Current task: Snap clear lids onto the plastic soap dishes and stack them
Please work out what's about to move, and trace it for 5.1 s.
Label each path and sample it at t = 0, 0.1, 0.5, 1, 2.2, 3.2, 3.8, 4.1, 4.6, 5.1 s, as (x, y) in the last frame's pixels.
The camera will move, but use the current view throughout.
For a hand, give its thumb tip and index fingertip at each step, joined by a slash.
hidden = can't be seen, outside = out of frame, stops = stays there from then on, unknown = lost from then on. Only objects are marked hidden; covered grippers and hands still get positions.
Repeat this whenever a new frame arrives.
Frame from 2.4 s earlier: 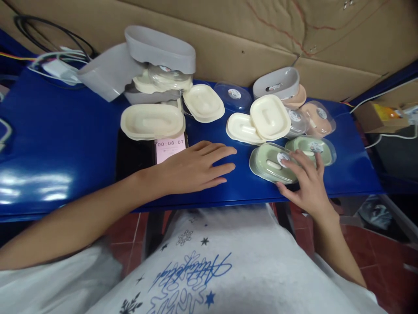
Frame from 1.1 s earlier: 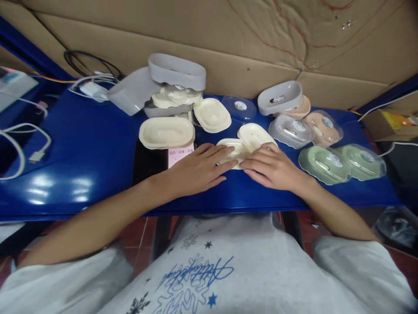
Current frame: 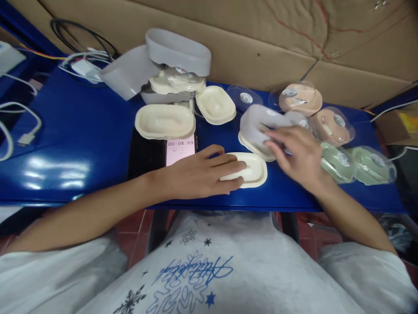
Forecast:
cream soap dish tray: (244, 169) (245, 174) (245, 183) hidden hidden hidden hidden hidden hidden hidden
grey slotted soap dish: (265, 127) (257, 145) (248, 159) (241, 158) (235, 159) (238, 163) (237, 161) (241, 162) (234, 161) (232, 161)
clear lid with sticker: (245, 99) (245, 99) (245, 99) (245, 99) (245, 99) (245, 98) (263, 128) (241, 159) (235, 157) (232, 157)
left hand: (230, 183)/(236, 182) (230, 181)/(246, 182) (228, 174)/(241, 177) (231, 182)/(232, 180) (223, 185)/(231, 176) (222, 178)/(224, 176) (217, 175)/(233, 164) (221, 175)/(233, 164) (221, 173)/(231, 159) (217, 170)/(228, 159)
right hand: (269, 144)/(261, 133) (259, 166)/(252, 158) (246, 188)/(242, 180) (252, 180)/(245, 180) (248, 178)/(236, 177) (241, 115)/(245, 88) (272, 145)/(273, 115) (255, 180)/(247, 158) (248, 179)/(237, 154) (248, 176)/(236, 154)

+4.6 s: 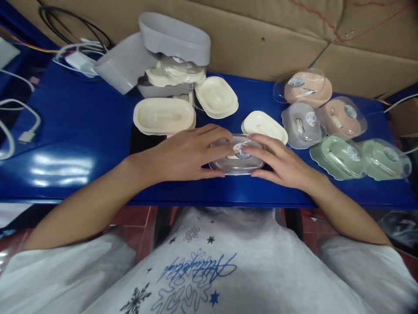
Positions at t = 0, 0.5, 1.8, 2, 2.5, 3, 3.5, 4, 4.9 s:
cream soap dish tray: (217, 97) (217, 97) (217, 97) (217, 97) (217, 97) (217, 97) (217, 97) (217, 97) (233, 149)
grey slotted soap dish: (236, 157) (234, 157) (238, 154) (251, 142) (392, 86) (364, 106) (361, 107) (374, 106) (374, 106)
clear lid with sticker: (237, 153) (234, 153) (239, 149) (252, 137) (394, 83) (366, 102) (363, 103) (376, 103) (376, 103)
cream soap dish tray: (164, 115) (164, 115) (164, 115) (164, 115) (160, 103) (147, 109) (144, 111) (141, 115) (126, 117)
left hand: (223, 169)/(233, 154) (219, 166)/(230, 155) (212, 135)/(224, 138) (216, 146)/(224, 143) (190, 117)/(189, 118) (173, 115)/(168, 114) (174, 124)/(165, 112) (162, 104)/(166, 104) (171, 68)/(168, 27)
right hand: (251, 175)/(240, 149) (250, 172)/(238, 150) (248, 174)/(243, 144) (259, 166)/(260, 132) (384, 100)/(413, 83) (360, 119)/(377, 102) (367, 118)/(378, 99) (264, 137)/(256, 122) (251, 169)/(243, 166)

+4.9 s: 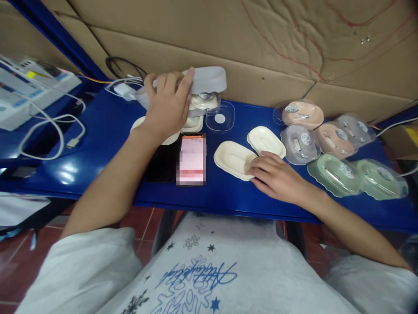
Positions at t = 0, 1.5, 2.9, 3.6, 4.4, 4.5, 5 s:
cream soap dish tray: (236, 160) (241, 175) hidden hidden hidden hidden hidden
grey slotted soap dish: (199, 80) (242, 157) (236, 158) (240, 163) (237, 160) (238, 160) (250, 146)
clear lid with sticker: (204, 99) (204, 99) (229, 114) (241, 159) (238, 156) (239, 156) (251, 142)
left hand: (192, 98)/(193, 71) (229, 173)/(234, 168) (215, 127)/(216, 112) (232, 178)/(237, 165) (231, 171)/(234, 167) (232, 173)/(235, 167) (231, 167)/(235, 157)
right hand: (252, 179)/(244, 176) (246, 182)/(239, 168) (246, 179)/(239, 159) (248, 181)/(241, 155) (247, 178)/(237, 159) (247, 178)/(238, 159) (260, 166)/(259, 147)

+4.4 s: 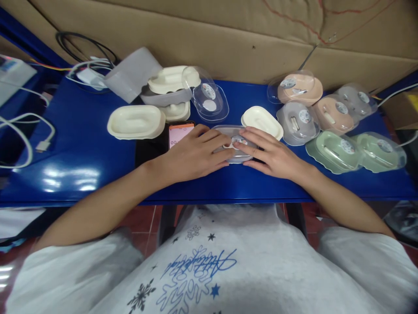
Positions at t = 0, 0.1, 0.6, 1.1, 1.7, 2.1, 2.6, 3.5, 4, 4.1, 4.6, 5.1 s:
cream soap dish tray: (262, 123) (262, 123) (262, 123) (262, 123) (254, 126) (245, 136) (244, 139) (245, 150) (248, 153) (247, 152) hidden hidden
grey slotted soap dish: (232, 147) (233, 147) (244, 129) (245, 88) stops
clear lid with sticker: (233, 142) (233, 143) (245, 125) (245, 84) stops
grey slotted soap dish: (133, 74) (133, 74) (133, 74) (133, 74) (133, 74) (133, 74) (139, 70) (241, 129) (246, 137) (244, 136) stops
left hand: (227, 159)/(229, 155) (228, 162)/(231, 155) (226, 155)/(230, 144) (222, 143)/(227, 136) (170, 113)/(164, 108) (180, 108)/(172, 95) (152, 93)/(133, 82) (224, 146)/(232, 138) (224, 152)/(237, 142) (224, 150)/(236, 141) (207, 125)/(213, 117) (179, 100)/(173, 77)
right hand: (245, 165)/(232, 146) (245, 166)/(233, 146) (257, 151)/(254, 130) (246, 97)/(242, 82) (254, 147)/(244, 141) (251, 156)/(238, 158) (258, 154)/(241, 160) (265, 151)/(262, 117) (257, 156)/(248, 138) (256, 155)/(248, 139) (253, 153)/(241, 139) (253, 155)/(243, 141)

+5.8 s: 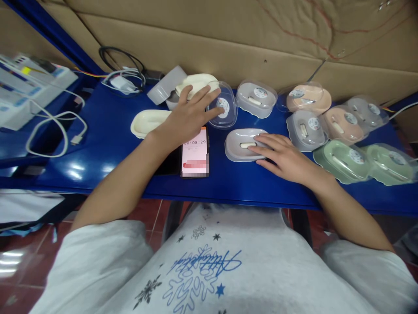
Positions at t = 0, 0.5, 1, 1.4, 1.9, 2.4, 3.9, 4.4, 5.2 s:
grey slotted soap dish: (247, 145) (247, 144) (248, 144) (249, 144) (249, 145) (248, 144) (269, 126) stops
clear lid with sticker: (221, 103) (217, 102) (227, 99) (250, 138) (251, 140) (251, 139) (271, 121) stops
grey slotted soap dish: (167, 85) (167, 85) (167, 85) (167, 85) (167, 85) (167, 85) (203, 81) (262, 119) (284, 107)
cream soap dish tray: (197, 85) (197, 85) (197, 85) (197, 85) (197, 85) (197, 85) (197, 85) (204, 85) (250, 156)
left hand: (210, 115)/(224, 112) (213, 116)/(217, 106) (222, 116)/(224, 96) (238, 153)/(243, 142) (235, 156)/(245, 148) (234, 157)/(243, 148) (196, 105)/(203, 85) (205, 107)/(205, 84) (231, 168)/(232, 167)
right hand: (258, 161)/(248, 149) (258, 161)/(247, 149) (255, 161)/(255, 127) (258, 162)/(253, 130) (259, 159)/(250, 135) (257, 159)/(249, 136) (254, 158)/(245, 140) (269, 143)/(261, 134) (293, 122)/(290, 113)

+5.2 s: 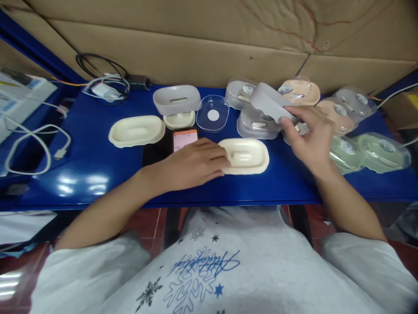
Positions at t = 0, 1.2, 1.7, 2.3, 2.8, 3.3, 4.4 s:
grey slotted soap dish: (273, 104) (242, 153) stops
cream soap dish tray: (243, 156) (242, 169) hidden hidden hidden hidden hidden
clear lid with sticker: (213, 113) (213, 113) (213, 113) (213, 113) (214, 114) (246, 129) (239, 148)
left hand: (225, 170)/(226, 168) (230, 165)/(237, 164) (228, 166)/(233, 161) (218, 139)/(226, 132) (207, 132)/(215, 124) (214, 130)/(212, 132) (232, 166)/(240, 145)
right hand: (283, 118)/(280, 110) (249, 169)/(247, 163) (247, 166)/(248, 164) (244, 171)/(241, 161) (248, 167)/(240, 157) (252, 167)/(250, 140) (252, 164)/(237, 147)

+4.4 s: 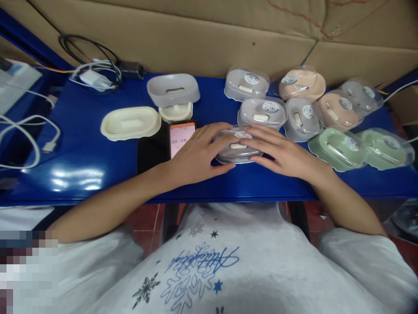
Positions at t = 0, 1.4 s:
grey slotted soap dish: (238, 147) (228, 131)
clear lid with sticker: (239, 142) (228, 127)
left hand: (232, 162)/(240, 140) (218, 143)/(226, 131)
right hand: (252, 160)/(237, 142) (260, 133)/(261, 106)

